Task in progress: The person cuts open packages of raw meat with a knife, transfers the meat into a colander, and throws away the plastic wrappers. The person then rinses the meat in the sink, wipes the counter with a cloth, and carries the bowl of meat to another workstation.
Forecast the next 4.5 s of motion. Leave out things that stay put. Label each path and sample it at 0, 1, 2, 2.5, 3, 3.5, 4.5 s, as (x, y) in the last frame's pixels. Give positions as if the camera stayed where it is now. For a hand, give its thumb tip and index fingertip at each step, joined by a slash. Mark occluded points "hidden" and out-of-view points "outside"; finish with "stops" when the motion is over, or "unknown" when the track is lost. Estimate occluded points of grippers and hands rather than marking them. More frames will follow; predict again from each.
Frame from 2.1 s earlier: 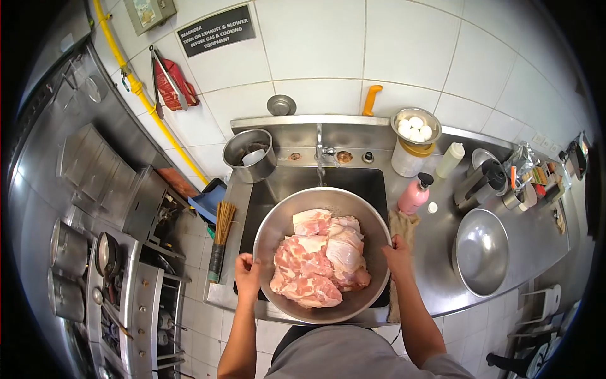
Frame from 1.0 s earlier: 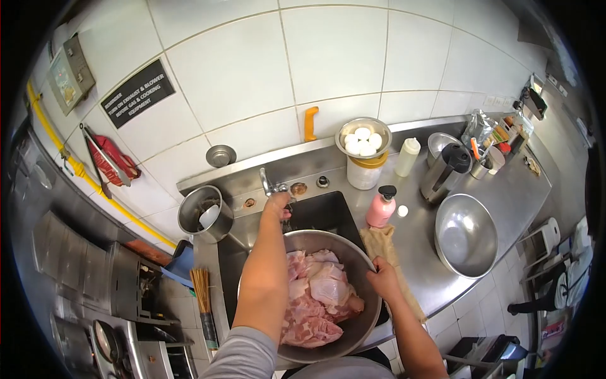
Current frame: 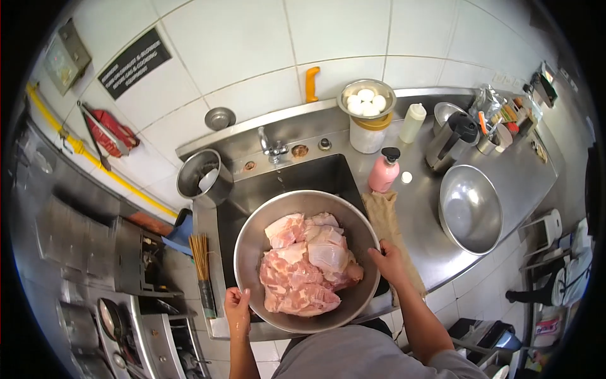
steel colander of raw meat: (307, 262) (379, 268) (496, 206) (494, 207) (484, 210) (488, 210) (562, 239)
left hand: (245, 285)/(241, 292) (255, 283)/(246, 287) (453, 203)/(452, 206) (455, 192)/(448, 192) (438, 182)/(440, 184) unknown
right hand: (371, 248)/(377, 253) (452, 242)/(452, 245) (521, 201)/(523, 205) (523, 220)/(525, 225) (517, 235)/(508, 233) (516, 222)/(509, 219) (567, 261)/(564, 253)

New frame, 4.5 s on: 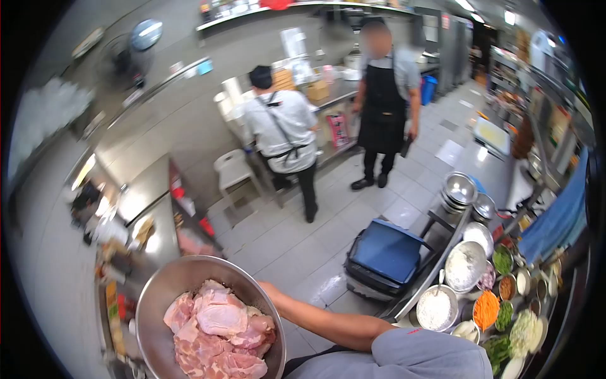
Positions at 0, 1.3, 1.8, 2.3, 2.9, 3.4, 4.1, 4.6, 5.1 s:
steel colander of raw meat: (211, 327) (394, 162) (430, 145) (464, 144) (478, 125) (483, 121) (489, 129) stops
tall stack of wooden bowls: hidden (517, 149) (517, 149) (517, 149) (517, 149) (517, 149) (517, 149) (517, 151) (521, 163)
right hand: (244, 276)/(233, 282) (434, 164)/(429, 163) (456, 149)/(453, 148) (485, 147)/(483, 147) (495, 130)/(493, 131) (496, 124)/(495, 126) (501, 133)/(500, 137) (510, 157)/(514, 165) (516, 165)/(522, 177)

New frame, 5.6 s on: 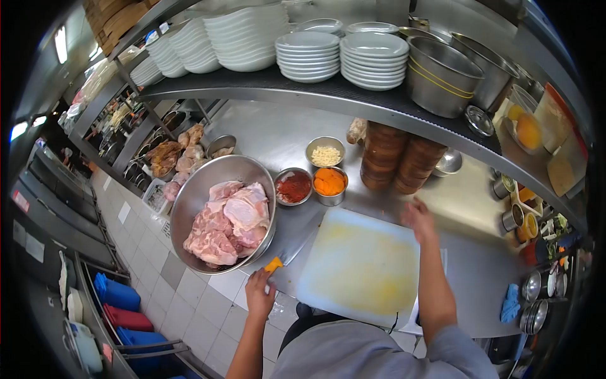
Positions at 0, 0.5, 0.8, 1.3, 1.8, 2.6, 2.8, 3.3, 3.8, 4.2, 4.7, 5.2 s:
yellow-handled knife: (287, 256) (288, 257) (286, 265) (382, 277) stops
black-handled cleaver: (432, 281) (432, 281) (432, 281) (432, 281) (432, 281) (437, 347) (412, 373) (397, 326) (405, 315) hidden hidden hidden
red plastic container: hidden hidden hidden hidden hidden hidden (363, 303) (363, 303) (363, 303) (363, 303) (357, 280) (325, 301)
left hand: (271, 282)/(267, 271) (269, 283)/(265, 267) (261, 300)/(257, 285) (330, 303)/(336, 296) (344, 306)/(347, 299) outside outside outside stops
right hand: (409, 203)/(412, 197) (348, 287)/(346, 279) (323, 306)/(320, 303) (358, 294)/(363, 290) (401, 298)/(409, 290) (430, 370)/(438, 367) outside (394, 335)/(396, 340) (398, 316)/(400, 320) (407, 284)/(409, 281) (377, 276)/(381, 276) (332, 307)/(334, 299)

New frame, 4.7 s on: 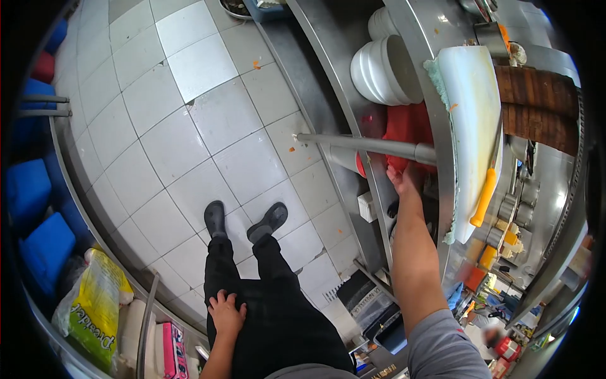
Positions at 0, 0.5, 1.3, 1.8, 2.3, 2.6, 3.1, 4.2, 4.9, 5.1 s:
yellow-handled knife: (491, 172) (491, 172) (491, 172) (491, 172) (491, 172) (491, 172) (491, 172) (497, 149) (464, 116) (477, 117)
blue cloth: (454, 297) (454, 297) (454, 297) (454, 297) (454, 297) (454, 297) (454, 300) (493, 162) (496, 70) (492, 95)
stack of white bowls: (384, 71) (384, 71) (349, 7) outside hidden hidden hidden hidden hidden hidden
red plastic container: (407, 135) (414, 116) (414, 116) (414, 116) (414, 116) hidden hidden hidden hidden hidden
left hand: (244, 305)/(235, 295) (239, 306)/(230, 297) (236, 296)/(225, 289) (237, 293)/(226, 285) (223, 287)/(215, 277) (180, 257)/(173, 245) (306, 162)/(297, 143) (488, 205)/(502, 161) (439, 271)/(461, 204) (459, 264)/(478, 192)
right hand: (413, 153)/(406, 157) (381, 137)/(375, 129) (373, 15)/(368, 18) (354, 30)/(346, 29) (239, 247)/(234, 242) (408, 255)/(398, 238) (457, 295)/(463, 297) (501, 172)/(506, 169) (496, 76)/(492, 65) (498, 111)/(496, 103)

